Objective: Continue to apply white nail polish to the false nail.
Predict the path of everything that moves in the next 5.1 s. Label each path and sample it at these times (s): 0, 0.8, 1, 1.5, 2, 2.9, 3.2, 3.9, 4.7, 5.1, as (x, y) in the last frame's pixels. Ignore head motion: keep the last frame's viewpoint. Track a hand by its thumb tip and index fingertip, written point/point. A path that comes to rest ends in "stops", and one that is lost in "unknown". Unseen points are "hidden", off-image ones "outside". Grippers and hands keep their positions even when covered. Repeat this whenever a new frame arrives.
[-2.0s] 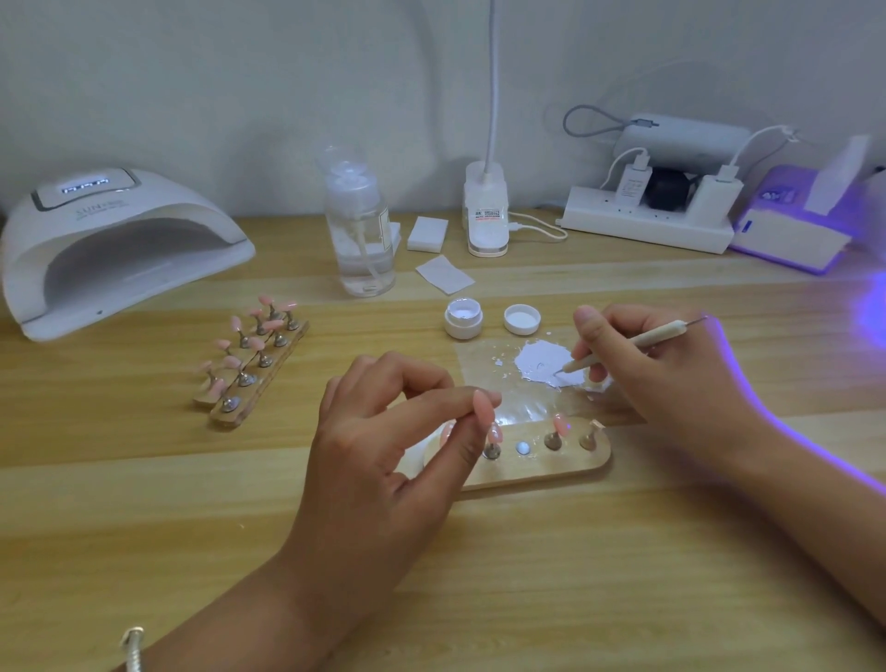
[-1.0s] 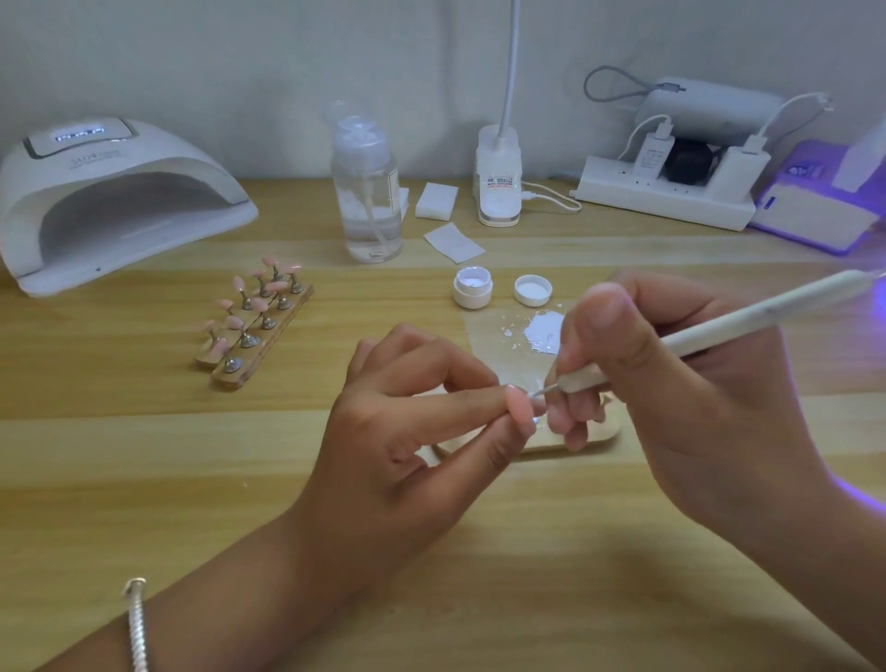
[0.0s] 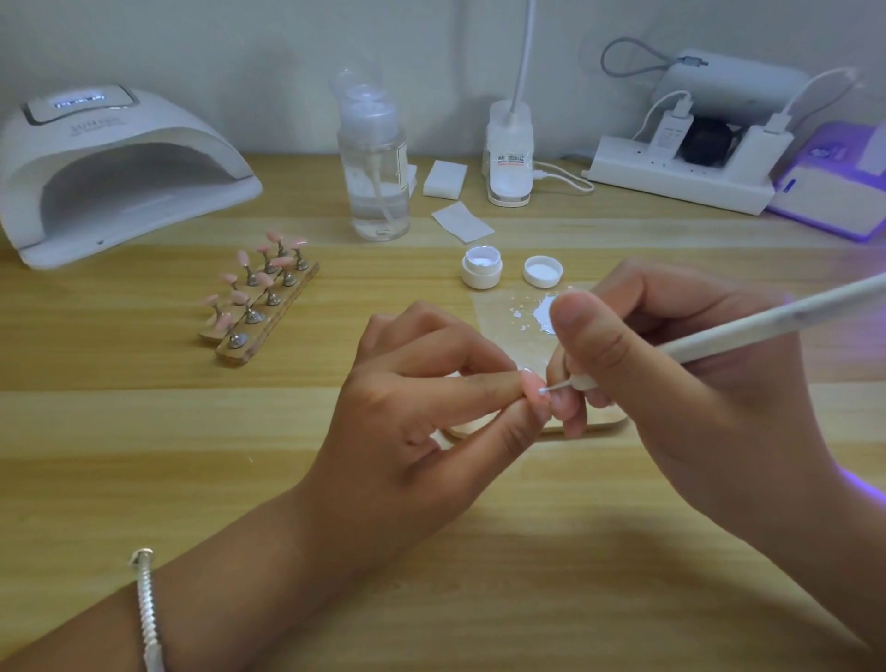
white dotting pen: (720, 337) (720, 334) (719, 334) (724, 328) (764, 254) (654, 297) (655, 299) (649, 309) (655, 307) (657, 305)
pink false nail on metal peg: (536, 395) (537, 396) (537, 396) (538, 395) (522, 368) (512, 357) (511, 357) (511, 356) (517, 365) (517, 365)
left hand: (544, 385)/(553, 396) (546, 386)/(557, 391) (546, 385)/(556, 391) (544, 384)/(550, 387) (534, 369)/(555, 350) (524, 356)/(542, 345) (524, 355)/(541, 348) (526, 357)/(545, 351) (533, 364)/(553, 348) (531, 362)/(549, 349)
right hand: (562, 298)/(585, 368) (561, 294)/(572, 363) (562, 294)/(579, 367) (567, 284)/(599, 365) (700, 143)/(624, 264) (613, 249)/(594, 307) (616, 249)/(594, 304) (614, 261)/(589, 308) (609, 260)/(596, 312) (617, 256)/(597, 311)

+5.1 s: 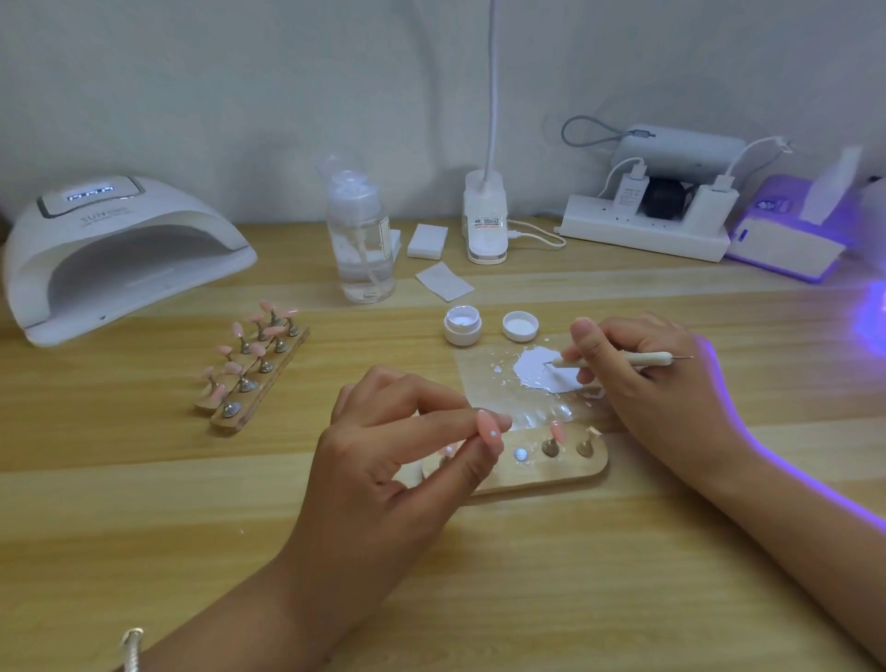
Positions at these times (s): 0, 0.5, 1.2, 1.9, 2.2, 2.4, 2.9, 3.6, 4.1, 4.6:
white dotting pen: (623, 360) (618, 347) (608, 337) (621, 326) (680, 333) (680, 407) (649, 421) stops
pink false nail on metal peg: (489, 431) (482, 420) (481, 420) (483, 422) (493, 436) (500, 446) (514, 460) stops
left hand: (502, 428)/(518, 415) (496, 428)/(512, 416) (493, 427)/(509, 419) (495, 426)/(511, 417) (505, 435)/(524, 420) (510, 446)/(525, 436) (520, 460)/(529, 455) stops
right hand: (581, 317)/(570, 365) (567, 337)/(568, 321) (563, 337)/(562, 350) (581, 326)/(574, 336) (569, 304)/(598, 345) (526, 369)/(558, 413) (525, 375)/(564, 449) (517, 385)/(566, 455) (459, 468)/(505, 545) (520, 379)/(565, 452)

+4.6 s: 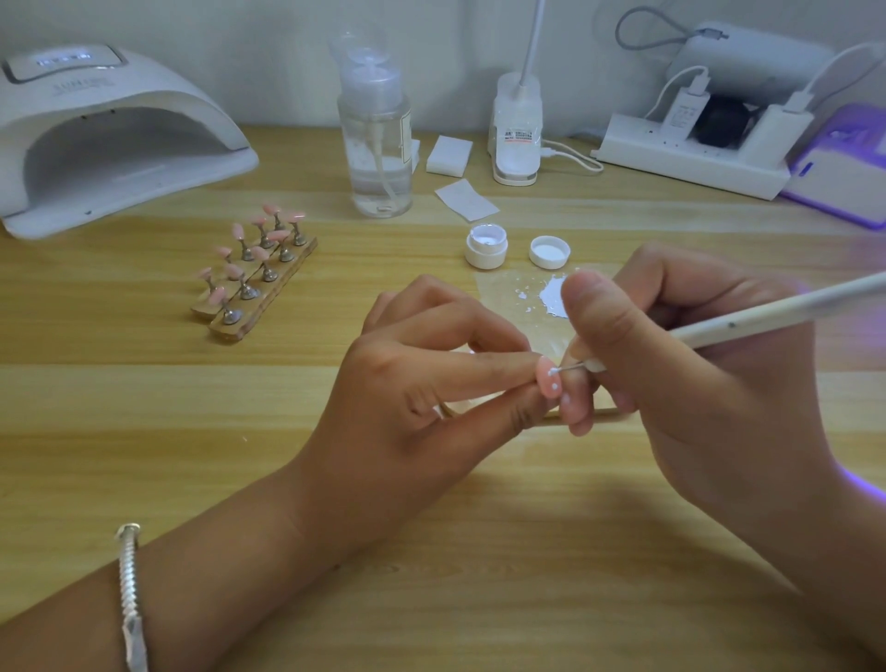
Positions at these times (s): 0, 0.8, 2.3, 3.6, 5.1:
white dotting pen: (734, 326) (735, 323) (679, 264) (700, 242) (731, 287)
right hand: (576, 277)/(624, 362) (558, 283)/(614, 366) (631, 221)/(619, 271) (652, 191)/(610, 224) (589, 249)/(601, 338)

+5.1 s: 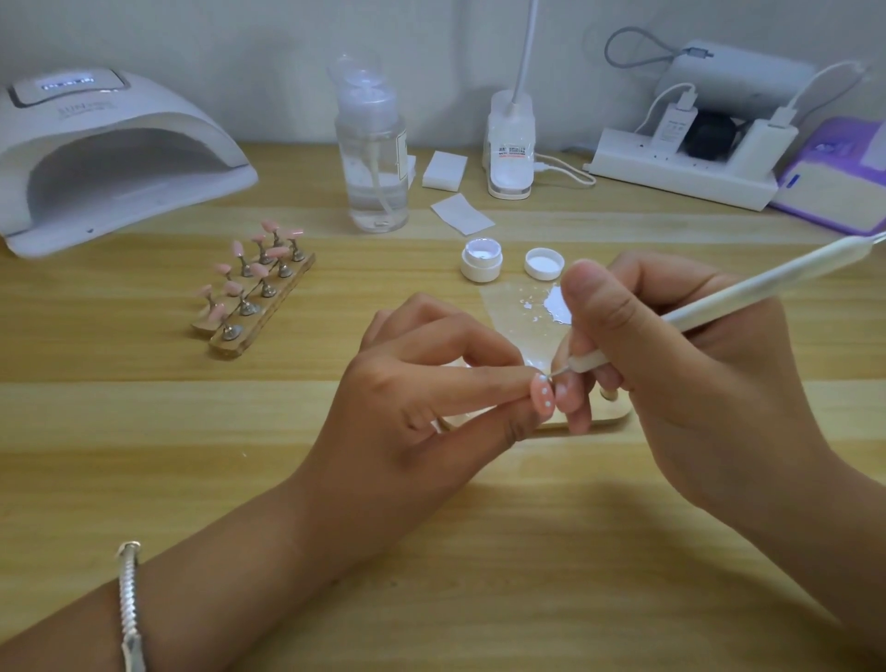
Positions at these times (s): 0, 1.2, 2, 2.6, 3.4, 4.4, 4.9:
white dotting pen: (713, 306) (707, 307) (803, 233) (808, 239) (778, 246) outside outside
pink false nail on metal peg: (543, 396) (542, 396) (528, 380) (510, 357) (498, 344) (554, 388) (554, 388)
white lint-free wipe: hidden hidden hidden hidden hidden (764, 351) (756, 384)
left hand: (547, 392)/(555, 385) (545, 392)/(551, 389) (542, 373)/(554, 357) (525, 356)/(521, 359) (522, 349)/(522, 348) (624, 408)/(588, 352) (728, 341)/(744, 365)
right hand: (577, 269)/(591, 354) (572, 273)/(585, 358) (683, 152)/(675, 259) (676, 164)/(643, 257) (757, 171)/(676, 230) outside/(813, 292) outside

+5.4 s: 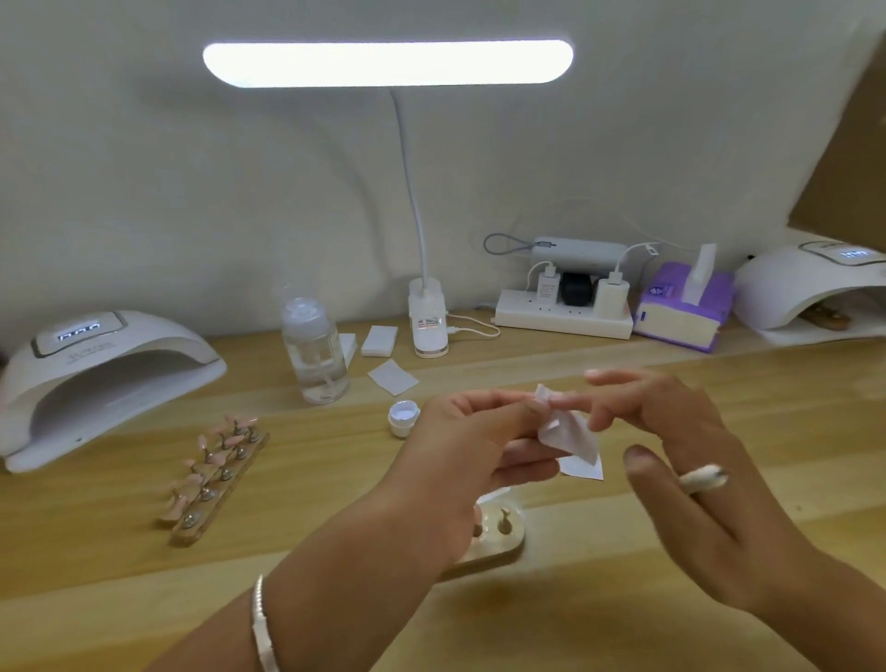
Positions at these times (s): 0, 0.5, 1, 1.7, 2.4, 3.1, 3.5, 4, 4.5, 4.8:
white dotting pen: (696, 481) (591, 469) (508, 435) (503, 442) (518, 448) (510, 420) (483, 465) (532, 414) (520, 528) (503, 473)
white lint-free wipe: (568, 427) (386, 371) (308, 291) (311, 301) (309, 301) (370, 374) (370, 402) (369, 405) (363, 411) (393, 423)
left hand: (549, 411)/(562, 412) (367, 362)/(374, 360) (291, 285)/(306, 290) (302, 321)/(313, 298) (301, 321)/(311, 298) (364, 359)/(377, 347) (395, 419)/(400, 387) (390, 392)/(414, 391) (392, 394)/(402, 405) (415, 410)/(426, 397)
right hand: (632, 449)/(584, 435) (555, 419)/(526, 403) (480, 382)/(456, 375) (475, 386)/(452, 383) (483, 393)/(462, 395) (454, 398)/(415, 325) (437, 425)/(395, 383) (462, 416)/(420, 370) (471, 436)/(408, 422) (446, 407)/(418, 371)

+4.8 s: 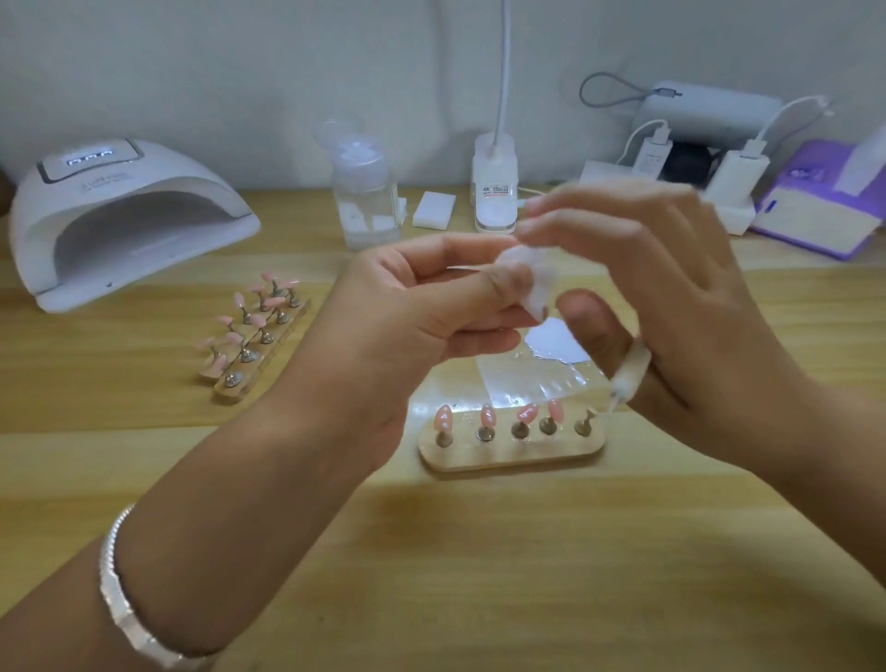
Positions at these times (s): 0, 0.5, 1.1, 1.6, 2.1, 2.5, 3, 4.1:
white dotting pen: (631, 370) (632, 312) (647, 279) (700, 312) (713, 300) (761, 263) (695, 279) (682, 328)
pink false nail on metal peg: (552, 416) (552, 416) (552, 416) (552, 416) (552, 416) (552, 416) (552, 416) (479, 316)
white lint-free wipe: (529, 277) (601, 237) (631, 293) (693, 336) (709, 312) (695, 348) (695, 348) hidden
left hand: (524, 275)/(531, 263) (500, 280)/(563, 257) (440, 248)/(481, 240) (422, 359)/(483, 365) (429, 348)/(476, 365) (423, 367)/(492, 378) (579, 436)/(559, 407) (510, 331)/(504, 324)
right hand: (561, 277)/(524, 225) (630, 254)/(607, 249) (647, 291)/(624, 300) (721, 325)/(710, 340) (685, 318)/(705, 334) (693, 280)/(685, 307) (635, 230)/(612, 309) (604, 290)/(614, 351)

